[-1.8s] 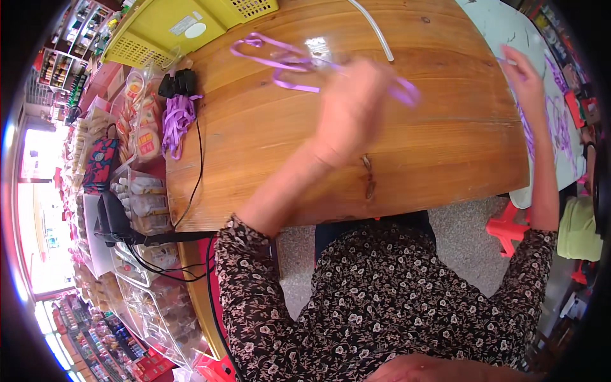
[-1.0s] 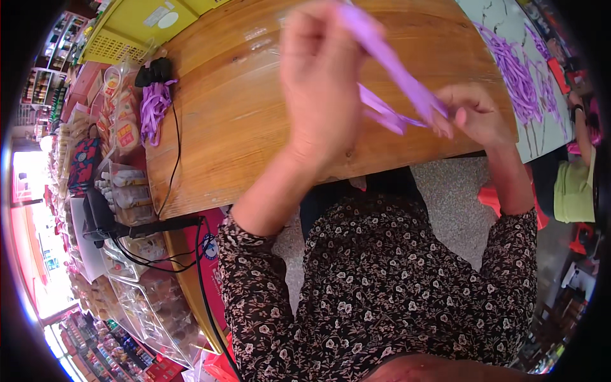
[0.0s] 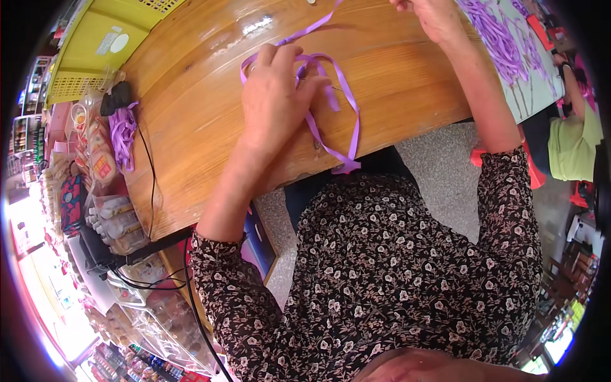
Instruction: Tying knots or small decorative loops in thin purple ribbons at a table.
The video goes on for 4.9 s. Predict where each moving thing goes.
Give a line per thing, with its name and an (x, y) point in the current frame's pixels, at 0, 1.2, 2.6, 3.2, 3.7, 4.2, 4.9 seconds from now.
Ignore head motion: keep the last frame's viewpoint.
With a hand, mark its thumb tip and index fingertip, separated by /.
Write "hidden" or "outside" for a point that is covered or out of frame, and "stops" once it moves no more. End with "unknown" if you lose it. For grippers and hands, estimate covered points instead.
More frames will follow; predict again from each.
looped purple ribbon: (351, 103) (210, 96) (291, 68) (291, 68) (292, 62) (183, 51) (176, 72)
long purple ribbon: (310, 29) (226, 40) outside outside (454, 19) (391, 47) (311, 47)
left hand: (314, 73)/(296, 55) (130, 65)/(128, 63) (280, 20)/(283, 14) (155, 70)/(152, 66) (302, 60)/(280, 25) (192, 56)/(169, 52) (189, 15)/(210, 0)

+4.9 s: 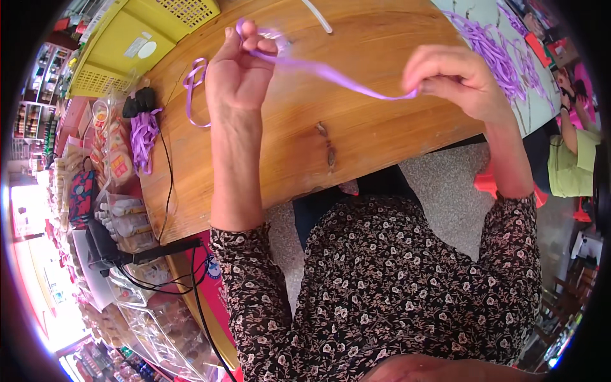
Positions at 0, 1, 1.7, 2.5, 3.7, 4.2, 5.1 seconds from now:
long purple ribbon: (329, 74) (279, 63) (282, 63) (279, 66) (286, 65) (287, 64) (284, 69)
left hand: (220, 34)/(240, 22) (373, 56)/(379, 48) (352, 67)/(355, 67) (347, 71)/(344, 66) (331, 73)/(333, 72) (338, 79)/(339, 76) (338, 75)/(337, 67)
right hand: (423, 96)/(415, 97) (385, 60)/(376, 50) (381, 78)/(367, 59) (369, 69)/(355, 58) (356, 83)/(343, 68) (358, 86)/(345, 73) (355, 71)/(347, 66)

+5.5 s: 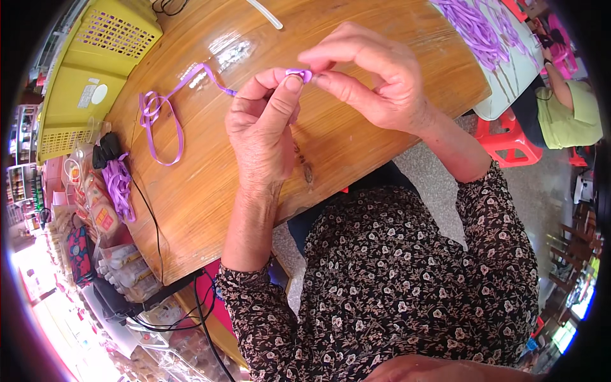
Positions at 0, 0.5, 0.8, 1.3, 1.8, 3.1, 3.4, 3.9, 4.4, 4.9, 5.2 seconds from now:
long purple ribbon: (229, 92) (231, 93) (234, 91) (235, 91) (236, 90) (236, 89) (232, 92) (226, 90) (233, 97) (249, 123) (229, 127)
left hand: (292, 83)/(290, 73) (298, 88)/(295, 76) (302, 85)/(302, 73) (307, 87)/(302, 75) (307, 89)/(302, 76) (306, 89)/(302, 80) (302, 89)/(298, 81) (293, 89)/(287, 83) (317, 84)/(321, 82) (102, 119)/(138, 65) (88, 158)/(99, 133)
right hand: (321, 77)/(310, 61) (320, 81)/(313, 71) (324, 78)/(324, 71) (337, 67)/(334, 61) (327, 74)/(322, 66) (336, 68)/(329, 49) (336, 73)/(327, 60) (351, 63)/(339, 46) (358, 42)/(346, 36) (316, 133)/(291, 119) (337, 67)/(330, 70)

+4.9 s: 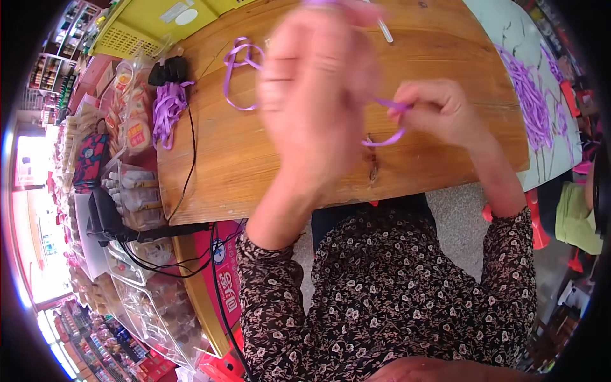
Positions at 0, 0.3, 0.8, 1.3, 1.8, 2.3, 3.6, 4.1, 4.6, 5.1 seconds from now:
long purple ribbon: (382, 103) (356, 98) (355, 83) (331, 95) (329, 88) (301, 101) (315, 96) (314, 99) stops
left hand: (306, 13)/(366, 5) (204, 44)/(236, 29) (247, 59)/(210, 47) (415, 91)/(407, 88) (407, 64)/(410, 62) (388, 64)/(387, 65) (393, 69)/(394, 62) (393, 66)/(393, 63) (392, 79)/(391, 79) (397, 76)/(392, 74)
right hand: (403, 139)/(389, 118) (439, 97)/(432, 96) (434, 87)/(429, 86) (466, 91)/(460, 88) (426, 75)/(421, 61) (441, 51)/(434, 33) (408, 72)/(399, 60) (405, 72)/(406, 55) (422, 88)/(413, 74) (419, 74)/(422, 57)

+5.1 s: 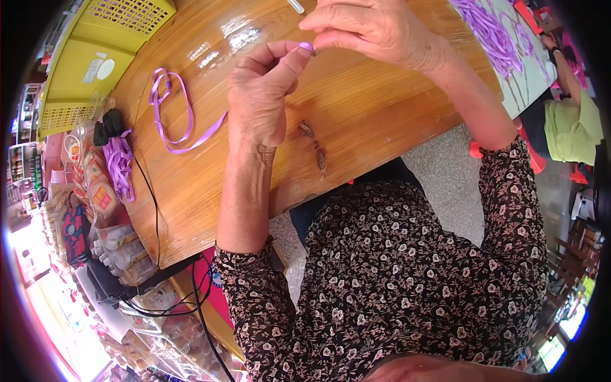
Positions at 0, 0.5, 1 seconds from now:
left hand: (306, 50)/(302, 49) (305, 49)/(299, 42) (291, 44)/(294, 40)
right hand: (326, 39)/(321, 18) (322, 36)/(321, 34) (313, 26)/(302, 32)

